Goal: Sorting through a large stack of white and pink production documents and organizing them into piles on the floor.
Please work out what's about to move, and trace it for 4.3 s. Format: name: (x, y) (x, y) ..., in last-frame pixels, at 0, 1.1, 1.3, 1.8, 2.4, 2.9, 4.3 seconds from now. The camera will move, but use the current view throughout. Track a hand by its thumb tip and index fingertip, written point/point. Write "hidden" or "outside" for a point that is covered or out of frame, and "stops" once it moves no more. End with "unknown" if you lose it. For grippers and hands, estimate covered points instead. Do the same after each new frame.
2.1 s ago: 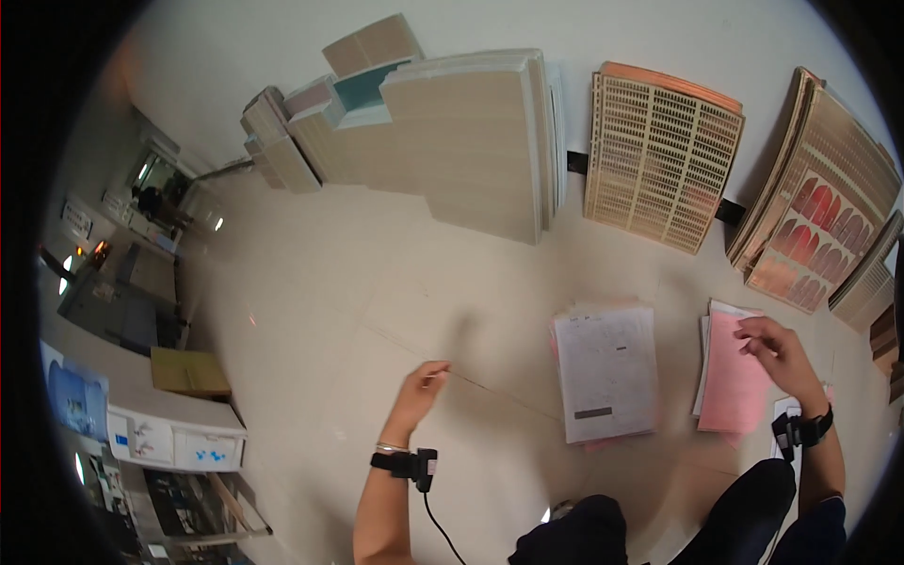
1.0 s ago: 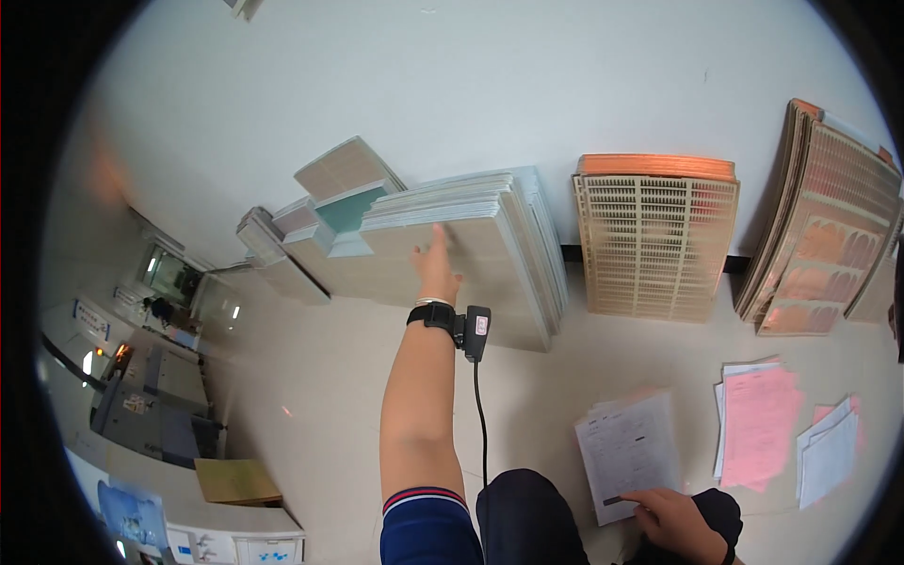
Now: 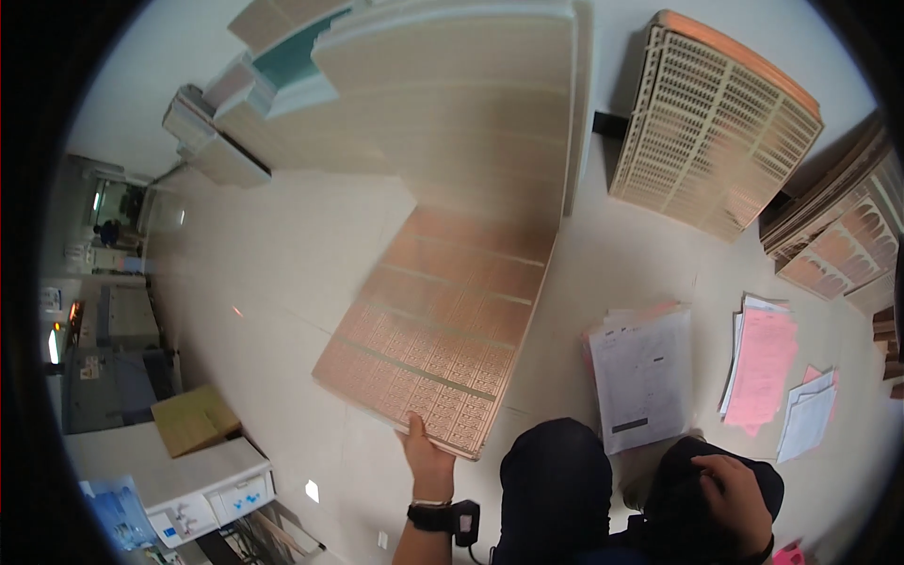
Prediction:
copper-patterned panel with beige back: (438, 325) (469, 328) (466, 326) (468, 320) (467, 319) (466, 320) (478, 138)
left hand: (413, 412)/(403, 398) (447, 414)/(444, 402) (450, 414)/(447, 404) (443, 409)/(452, 404) (439, 410)/(448, 404) (440, 411)/(449, 404) (589, 175)/(580, 159)
right hand: (705, 482)/(700, 463) (655, 460)/(648, 449) (647, 464)/(639, 451) (646, 470)/(639, 457) (641, 469)/(634, 456) (642, 469)/(636, 456) (811, 512)/(818, 495)

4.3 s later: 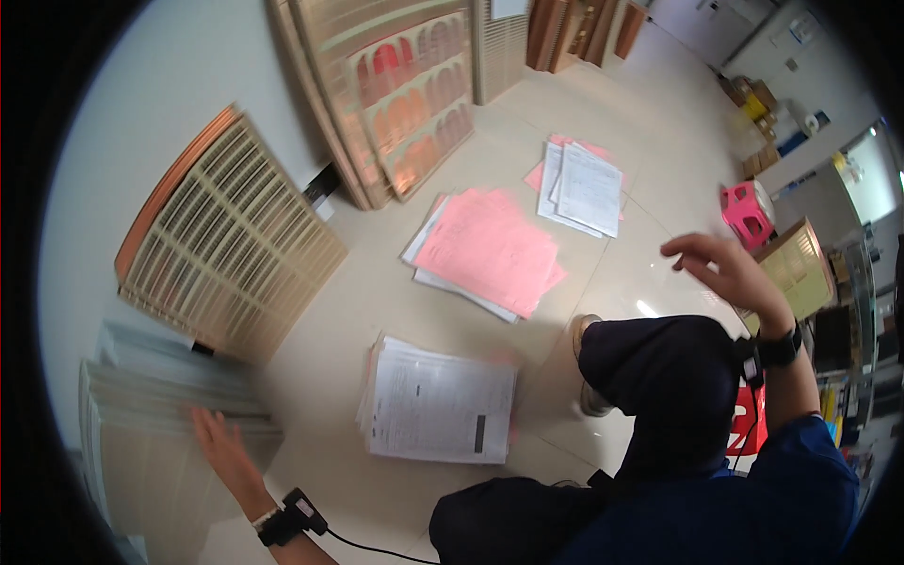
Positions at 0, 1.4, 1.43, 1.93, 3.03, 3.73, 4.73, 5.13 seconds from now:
copper-patterned panel with beige back: (169, 480) (229, 481) stops
bundle of white and pink documents: (441, 407) (441, 407) (441, 407) (441, 407) (431, 418) (373, 465) (394, 421) (393, 425)
left hand: (204, 424)/(197, 409) (410, 395)/(413, 402) (424, 393)/(427, 399) (426, 515)/(424, 510) (437, 461)/(438, 452) (418, 518)/(420, 517) (399, 507)/(384, 511) (399, 501)/(385, 502)
right hand: (688, 266)/(669, 250) (539, 227)/(546, 199) (524, 240)/(527, 210) (507, 254)/(510, 212) (478, 397)/(468, 363) (389, 407)/(393, 404) (418, 387)/(417, 379) (419, 392)/(417, 383)

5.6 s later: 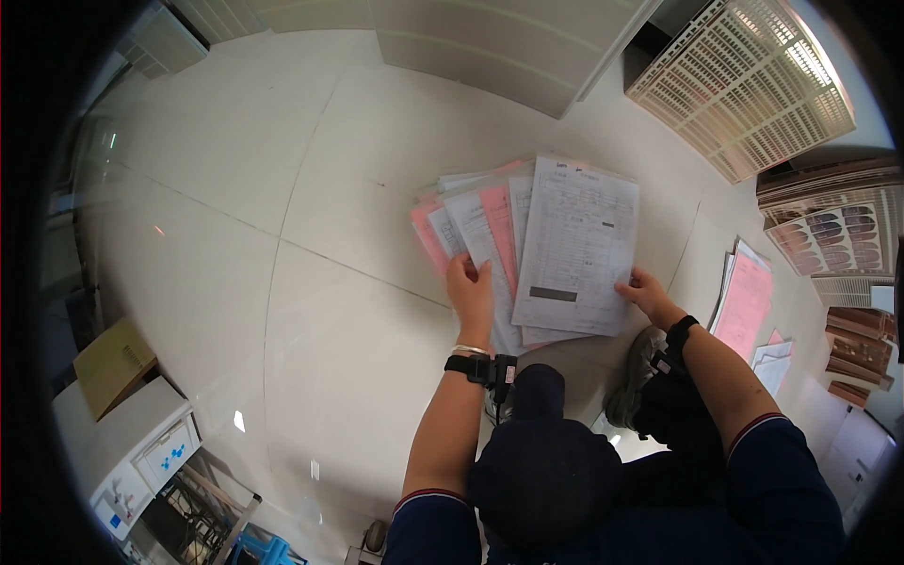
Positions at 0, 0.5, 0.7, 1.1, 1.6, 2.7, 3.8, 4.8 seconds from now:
bundle of white and pink documents: (576, 247) (582, 252) (586, 253) (593, 261) (615, 266) (606, 268) (604, 262) (611, 262)
left hand: (484, 263)/(472, 259) (506, 262)/(507, 274) (499, 262)/(505, 268) (473, 247)/(463, 237) (514, 260)/(507, 241) (532, 275)/(516, 255) (504, 260)/(501, 251) (538, 283)/(539, 281)
right hand: (616, 285)/(615, 274) (624, 288)/(623, 284) (630, 282)/(630, 282) (642, 284)/(640, 283) (652, 295)/(648, 290) (635, 287)/(644, 258) (534, 276)/(573, 237) (550, 287)/(563, 256)

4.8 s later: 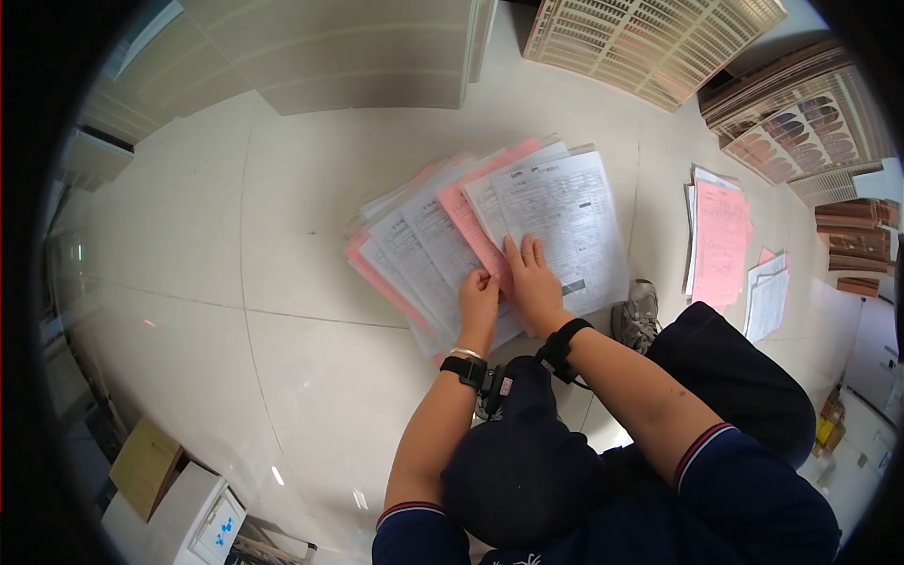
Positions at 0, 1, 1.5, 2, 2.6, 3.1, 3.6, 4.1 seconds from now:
bundle of white and pink documents: (559, 233) (575, 222) (569, 209) (546, 226) (528, 234) (533, 231) (545, 229) (576, 213)
white printed form: hidden hidden hidden hidden (416, 263) (416, 263) (455, 261) (379, 294)
left hand: (495, 274)/(496, 272) (501, 267)/(505, 265) (432, 282)/(423, 276) (508, 268)/(509, 254) (465, 275)/(459, 278) (434, 278)/(415, 277) (429, 286)/(403, 285) (338, 333)/(343, 338)
right hand: (509, 275)/(512, 240) (552, 261)/(543, 230) (566, 232)/(566, 200) (515, 272)/(509, 246) (529, 259)/(513, 222) (531, 263)/(526, 250) (539, 252)/(534, 244) (573, 232)/(571, 226)

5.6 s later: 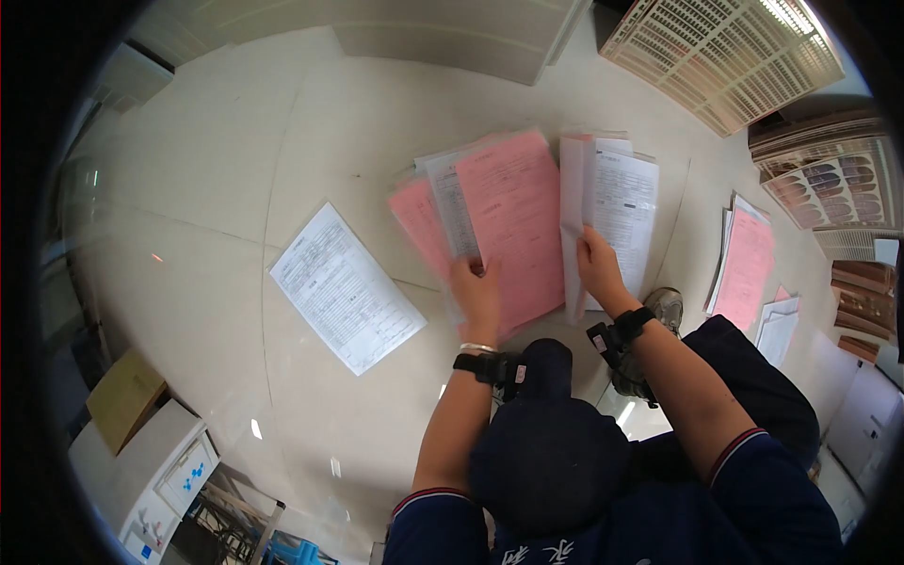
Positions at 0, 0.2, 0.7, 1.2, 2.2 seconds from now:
pink printed form: (513, 229) (515, 227) (519, 237) (351, 291) (327, 289)
white printed form: (451, 209) (451, 209) (451, 209) (451, 209) (424, 242)
left hand: (488, 261)/(473, 262) (502, 256)/(488, 259) (482, 266)/(474, 239) (309, 328)/(295, 322) (402, 296)/(393, 298)

